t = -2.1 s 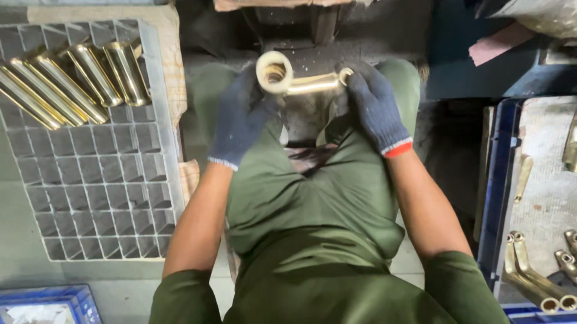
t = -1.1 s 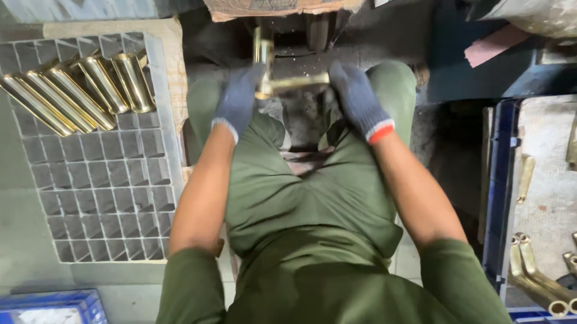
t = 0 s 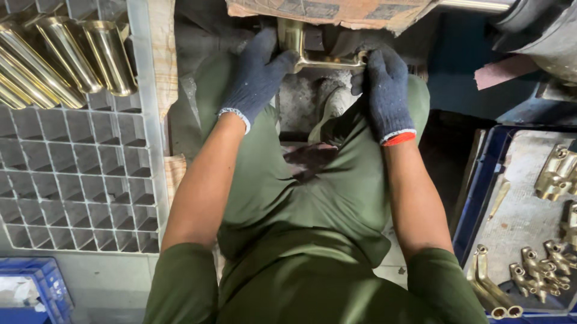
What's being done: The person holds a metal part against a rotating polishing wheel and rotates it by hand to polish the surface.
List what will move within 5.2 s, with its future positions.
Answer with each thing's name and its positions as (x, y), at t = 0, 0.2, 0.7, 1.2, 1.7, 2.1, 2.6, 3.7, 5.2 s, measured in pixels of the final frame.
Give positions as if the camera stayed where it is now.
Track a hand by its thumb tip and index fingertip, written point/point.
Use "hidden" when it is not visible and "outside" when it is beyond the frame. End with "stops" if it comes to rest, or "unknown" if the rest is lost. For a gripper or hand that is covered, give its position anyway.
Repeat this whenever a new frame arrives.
brass faucet body with flat spout: (304, 58) (310, 61) (305, 64) (300, 58) (289, 58) (303, 173) (327, 113) (320, 92) (322, 211)
left hand: (295, 58)/(287, 54) (303, 54)/(287, 52) (290, 49)/(290, 40) (288, 42)/(287, 32) (284, 51)/(281, 53) (290, 190)/(278, 121) (284, 101)/(288, 98) (287, 73)/(289, 68) (295, 235)/(295, 198)
right hand: (374, 55)/(364, 61) (379, 54)/(368, 59) (373, 46)/(359, 53) (368, 46)/(356, 55) (360, 45)/(350, 60) (393, 129)/(369, 123) (350, 64)/(339, 63) (346, 54)/(330, 47) (323, 148)/(319, 124)

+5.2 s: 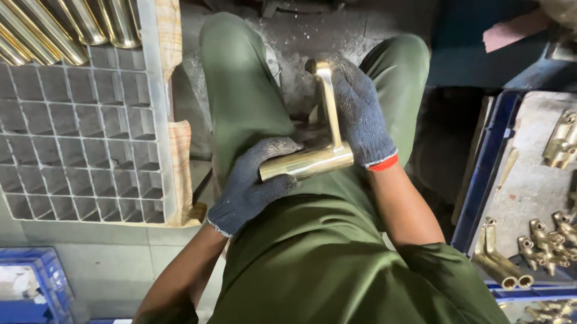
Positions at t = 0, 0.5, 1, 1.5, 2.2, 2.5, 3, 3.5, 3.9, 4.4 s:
brass faucet body with flat spout: (323, 157) (316, 56) (325, 33) (328, 34) (317, 52) (326, 33) (327, 33) (328, 31) stops
left hand: (296, 181)/(295, 147) (291, 70)/(290, 52) (302, 43)/(286, 21) (315, 16)/(310, 9) (291, 67)/(296, 54) (298, 45)/(307, 30) (302, 48)/(309, 31) (302, 49)/(316, 23) (313, 26)/(313, 28) outside/(331, 19)
right hand: (323, 95)/(319, 68) (347, 53)/(332, 52) (353, 41)/(341, 40) (345, 40)/(336, 38) (340, 52)/(333, 54) (346, 25)/(340, 36) (347, 20)/(341, 32) (349, 30)/(342, 27) (351, 31)/(345, 37) (349, 28)/(343, 34)

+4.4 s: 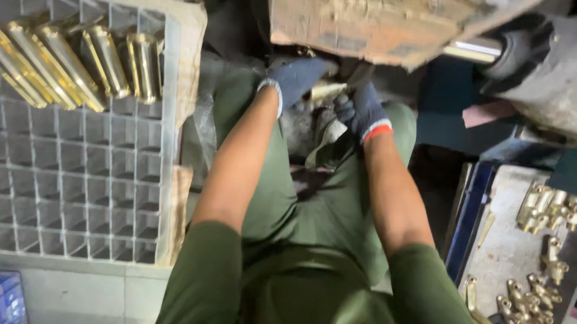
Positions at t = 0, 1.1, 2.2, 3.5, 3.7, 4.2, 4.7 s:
brass faucet body with flat spout: (328, 90) (317, 198) (340, 95) (314, 202) stops
left hand: (332, 71)/(333, 86) (301, 226)/(300, 187) (339, 107)/(325, 103) (296, 231)/(296, 192) (299, 232)/(300, 193) (297, 231)/(300, 192) (295, 235)/(295, 195)
right hand: (348, 88)/(343, 94) (336, 187)/(323, 183) (344, 89)/(337, 92) (337, 189)/(324, 181) (332, 194)/(331, 177) (344, 192)/(331, 178) (338, 192)/(324, 187)

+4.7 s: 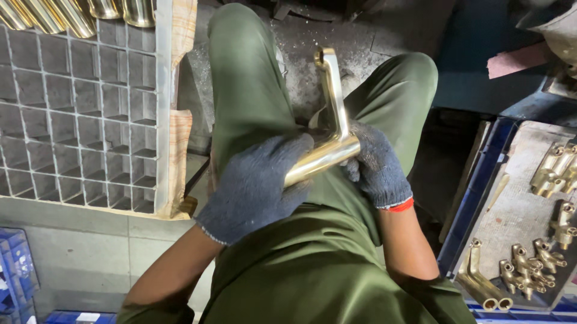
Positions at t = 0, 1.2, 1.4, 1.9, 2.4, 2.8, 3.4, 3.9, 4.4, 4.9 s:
brass faucet body with flat spout: (332, 151) (336, 163) (334, 164) (336, 151) (347, 44) (343, 75) (362, 139) (331, 150) (327, 91) (334, 96)
left hand: (306, 184)/(308, 138) (303, 189)/(311, 145) (302, 189)/(312, 144) (310, 168)/(315, 136) (323, 65)/(333, 34) (325, 104)/(325, 69) (296, 93)/(308, 82) (328, 97)/(342, 89) (344, 31)/(349, 40) (333, 33)/(341, 45)
right hand: (354, 139)/(335, 137) (363, 156)/(355, 142) (361, 157)/(352, 144) (357, 147)/(344, 144) (373, 50)/(365, 50) (373, 85)/(353, 85) (331, 167)/(336, 151) (337, 163)/(340, 136) (335, 119)/(333, 89) (347, 119)/(342, 95)

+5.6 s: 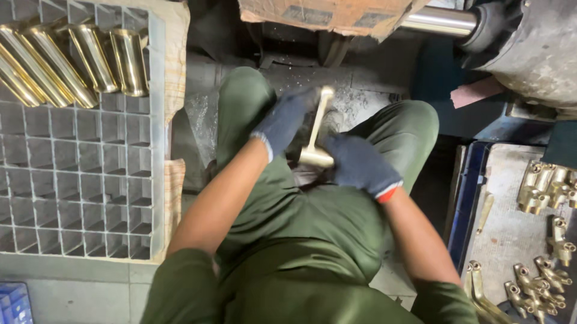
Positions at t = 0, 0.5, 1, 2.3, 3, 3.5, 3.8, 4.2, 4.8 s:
brass faucet body with flat spout: (315, 149) (320, 109) (315, 127) (331, 195) (346, 107) (345, 105) (346, 105) (347, 104) (339, 141)
left hand: (311, 97)/(317, 102) (320, 78)/(323, 82) (313, 76)/(314, 84) (310, 110)/(322, 115) (333, 80)/(336, 85) (331, 85)/(338, 73) (328, 89)/(330, 83) (320, 76)/(332, 73) (317, 96)/(323, 98)
right hand: (326, 170)/(317, 140) (332, 128)/(327, 110) (329, 150)/(319, 126) (356, 207)/(373, 179) (367, 120)/(367, 93) (363, 109)/(362, 83) (364, 110)/(363, 83) (364, 104)/(362, 79) (359, 156)/(359, 128)

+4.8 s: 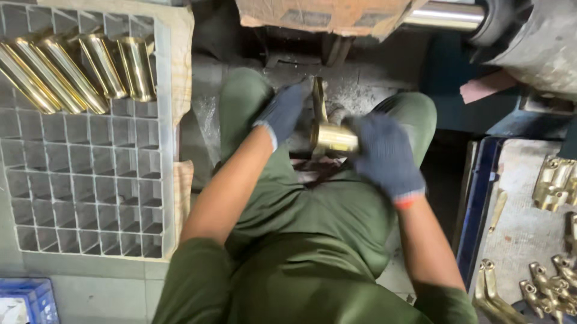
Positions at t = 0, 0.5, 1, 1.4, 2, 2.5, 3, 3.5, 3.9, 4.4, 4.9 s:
brass faucet body with flat spout: (332, 135) (325, 203) (326, 208) (332, 193) (343, 107) (343, 96) (338, 102) (319, 216) (336, 181) (346, 115) (343, 178)
left hand: (310, 90)/(317, 93) (321, 125)/(336, 114) (320, 130)/(332, 126) (315, 114)/(323, 120) (327, 87)/(331, 83) (323, 75)/(331, 73) (313, 81)/(321, 88) (313, 145)/(327, 134) (319, 104)/(331, 108) (320, 95)/(321, 88) (316, 105)/(324, 103)
right hand: (350, 149)/(349, 121) (344, 215)/(340, 184) (345, 223)/(344, 193) (350, 200)/(352, 175) (358, 113)/(356, 89) (358, 91)/(357, 74) (354, 118)/(352, 93) (342, 232)/(337, 199) (356, 193)/(360, 168) (364, 120)/(361, 99) (369, 189)/(367, 160)

